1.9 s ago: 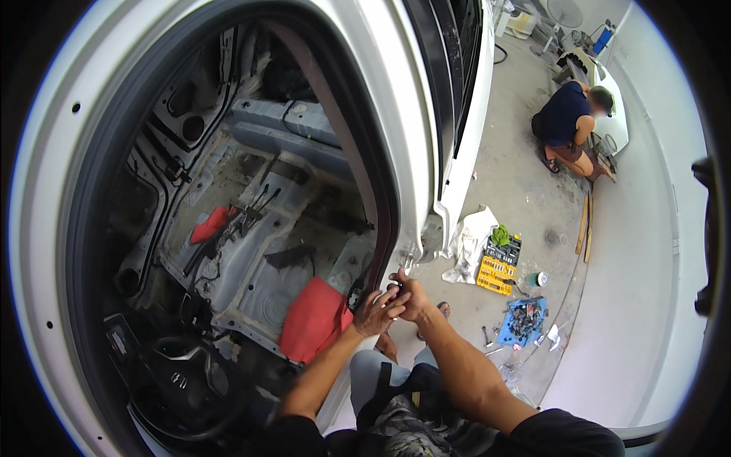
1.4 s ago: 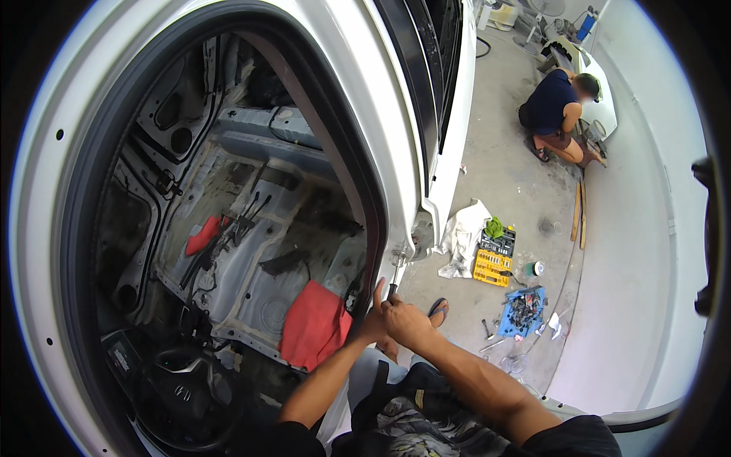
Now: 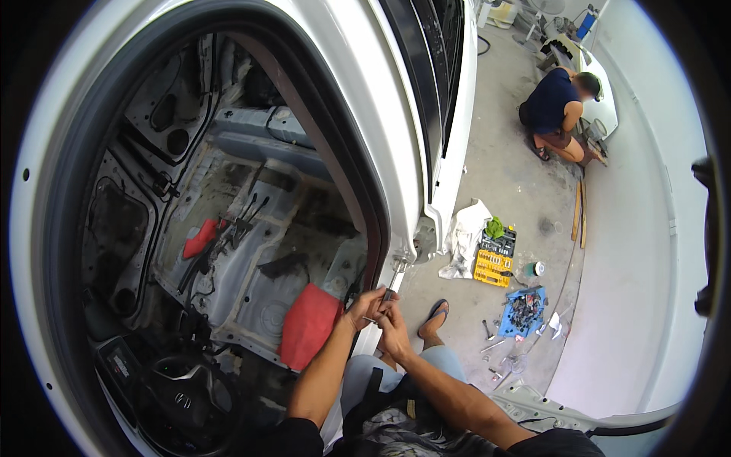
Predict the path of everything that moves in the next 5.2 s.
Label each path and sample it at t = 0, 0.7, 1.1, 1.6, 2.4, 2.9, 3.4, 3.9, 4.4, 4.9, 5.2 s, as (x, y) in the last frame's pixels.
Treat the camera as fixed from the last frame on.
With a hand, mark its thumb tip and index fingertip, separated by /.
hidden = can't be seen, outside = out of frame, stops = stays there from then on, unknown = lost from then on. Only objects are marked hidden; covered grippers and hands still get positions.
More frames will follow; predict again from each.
left hand: (381, 288)/(397, 299) (371, 294)/(383, 297) (376, 299)/(390, 307) (373, 297)/(389, 303) (369, 295)/(389, 299) (365, 297)/(381, 300) (360, 304)/(369, 307) (370, 303)/(380, 312) (394, 305)/(403, 313) (382, 300)/(394, 311) (359, 294)/(383, 294)
right hand: (372, 313)/(380, 304) (385, 279)/(384, 292) (387, 280)/(391, 294) (387, 275)/(386, 291) (389, 275)/(391, 293) (384, 285)/(379, 293) (381, 284)/(378, 297) (386, 288)/(379, 302) (398, 287)/(391, 299) (393, 282)/(389, 291) (394, 286)/(383, 292)

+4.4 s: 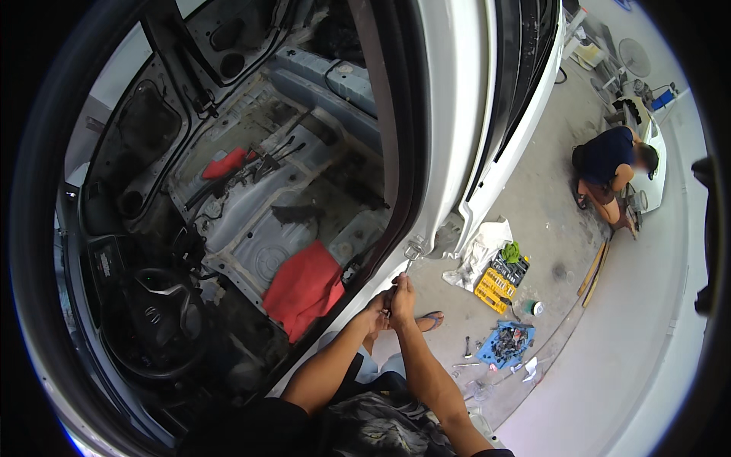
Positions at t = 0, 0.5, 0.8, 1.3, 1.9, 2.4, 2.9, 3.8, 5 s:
black-handled screwdriver with crossbar: (399, 281) (397, 276) (390, 278) (391, 288) (388, 289) (390, 287) (387, 288) (488, 355) (551, 305)
left hand: (392, 290)/(397, 301) (382, 281)/(389, 295) (361, 267)/(385, 275) (338, 273)/(366, 286) (379, 308)/(375, 315) (385, 310)/(381, 318) (388, 328)/(381, 324) (425, 250)/(420, 254) (419, 246)/(420, 246)
right hand: (403, 274)/(391, 282) (400, 267)/(392, 275) (399, 271)/(386, 274) (374, 290)/(376, 296) (371, 294)/(375, 294) (372, 293)/(375, 299) (369, 296)/(371, 302) (477, 359)/(484, 363) (541, 312)/(546, 316)

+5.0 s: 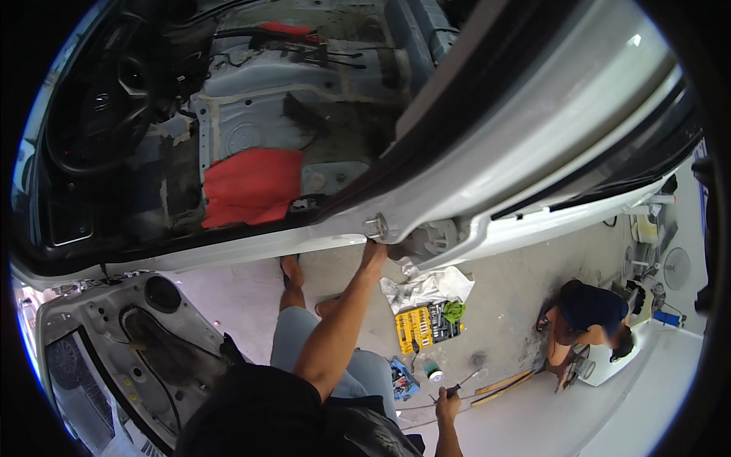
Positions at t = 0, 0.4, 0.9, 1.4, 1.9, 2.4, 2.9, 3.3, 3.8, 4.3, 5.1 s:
black-handled screwdriver with crossbar: (455, 390) (446, 392) (453, 394) (455, 389) (452, 414) (454, 396) (444, 395) (450, 395) (446, 397) (432, 388) (407, 364)
left hand: (385, 233)/(387, 235) (387, 239)/(380, 238) (388, 226)/(387, 223) (388, 234)/(380, 237) (384, 240)/(387, 243) (381, 233)/(384, 236) (392, 249)/(390, 244) (391, 250)/(389, 248) (391, 242)/(393, 248) (369, 260)/(368, 265) (378, 259)/(382, 256)
right hand: (441, 388)/(442, 395) (433, 390)/(433, 397) (439, 392)/(440, 399) (442, 389)/(444, 395) (437, 411)/(440, 416) (440, 394)/(441, 400) (430, 394)/(432, 399) (434, 394)/(437, 400) (431, 397)/(434, 402) (418, 389)/(423, 392) (398, 363)/(401, 364)

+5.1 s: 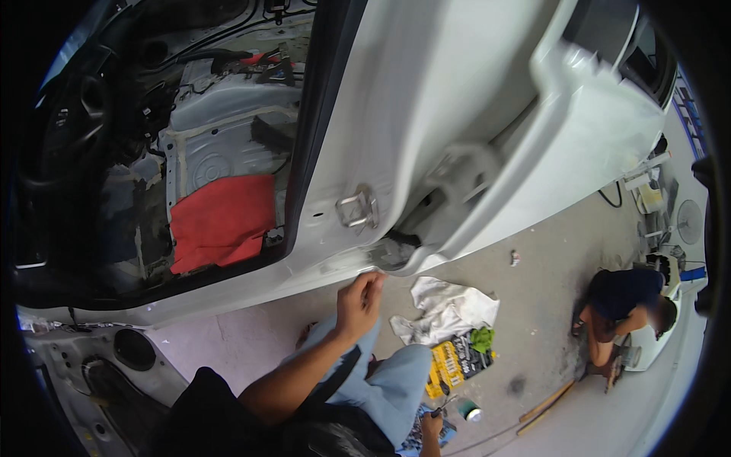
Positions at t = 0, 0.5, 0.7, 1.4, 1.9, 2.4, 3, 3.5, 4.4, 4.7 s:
black rubber wiring boot: (402, 239) (399, 236) (401, 234) (406, 245) (413, 243) (416, 244) (424, 238) (409, 243) stops
left hand: (380, 283)/(384, 279) (380, 229)/(378, 245) (382, 219)/(382, 232) (386, 236)/(401, 235) (379, 238)/(404, 237) (387, 236)/(406, 239) (394, 235)/(413, 240) (382, 225)/(394, 243) (401, 238)/(401, 248) (402, 240)/(404, 259)
right hand: (428, 412)/(432, 412) (416, 359)/(419, 362) (422, 361)/(424, 364) (362, 267)/(385, 246) (377, 245)/(386, 240) (387, 233)/(392, 229) (395, 234)/(399, 229) (415, 341)/(418, 346) (409, 315)/(415, 310) (376, 307)/(385, 297)

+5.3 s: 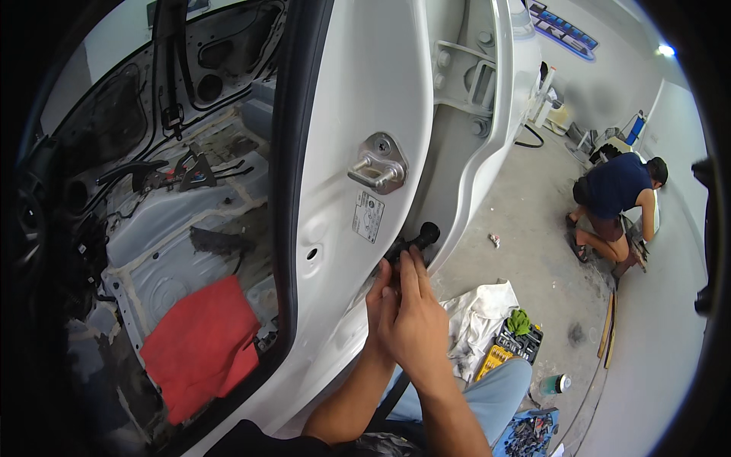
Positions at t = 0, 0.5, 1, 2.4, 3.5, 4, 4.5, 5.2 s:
green cloth: (519, 322) (519, 322) (519, 322) (519, 322) (500, 321) (390, 269) (403, 272) (396, 272)
left hand: (378, 267)/(405, 255) (376, 266)/(395, 252) (368, 267)/(394, 257) (346, 268)/(372, 266) (366, 252)/(376, 249) (377, 255)/(396, 252) (374, 254)/(395, 251) (371, 253)/(390, 255)
right hand: (390, 290)/(412, 251) (379, 282)/(404, 244) (377, 289)/(393, 256) (524, 347)/(528, 351) (535, 314)/(539, 309) (383, 282)/(390, 267) (397, 288)/(405, 277) (388, 279)/(398, 288)

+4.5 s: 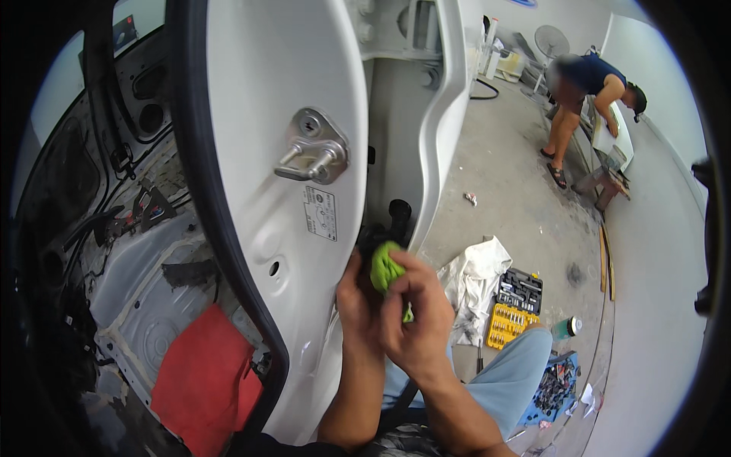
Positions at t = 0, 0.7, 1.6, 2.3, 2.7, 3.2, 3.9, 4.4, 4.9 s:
green cloth: (387, 268) (379, 269) (383, 278) (396, 287) (389, 285) (389, 291) (388, 298) (381, 278) (384, 290)
left hand: (350, 254)/(372, 245) (346, 254)/(368, 250) (346, 242)/(377, 242) (354, 243)/(374, 233) (359, 248)/(376, 238) (366, 255)/(376, 245) (362, 261)/(372, 275) (349, 257)/(367, 247) (346, 260)/(368, 254)
right hand: (384, 288)/(390, 275) (372, 279)/(386, 288) (390, 292)/(395, 289) (401, 296)/(406, 291) (402, 305)/(406, 303) (400, 307)/(401, 300) (397, 315)/(399, 310) (372, 269)/(379, 260) (373, 277)/(378, 276)

